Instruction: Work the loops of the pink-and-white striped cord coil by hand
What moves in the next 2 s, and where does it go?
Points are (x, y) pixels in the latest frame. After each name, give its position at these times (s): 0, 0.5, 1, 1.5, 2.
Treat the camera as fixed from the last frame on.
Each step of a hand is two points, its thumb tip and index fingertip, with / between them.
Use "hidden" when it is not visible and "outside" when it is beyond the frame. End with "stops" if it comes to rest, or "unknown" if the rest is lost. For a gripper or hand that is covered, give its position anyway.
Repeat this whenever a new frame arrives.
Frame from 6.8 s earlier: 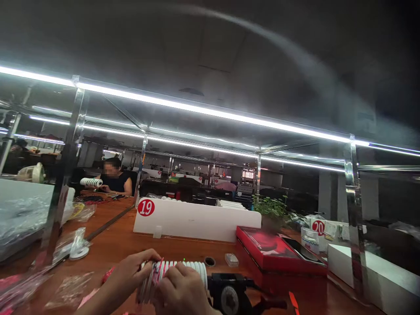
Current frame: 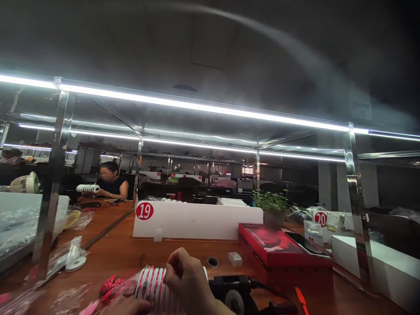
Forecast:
right hand: (172, 266)/(169, 269) (170, 261)/(166, 260) (169, 248)/(166, 250) (164, 280)/(160, 275) (160, 284)/(157, 279)

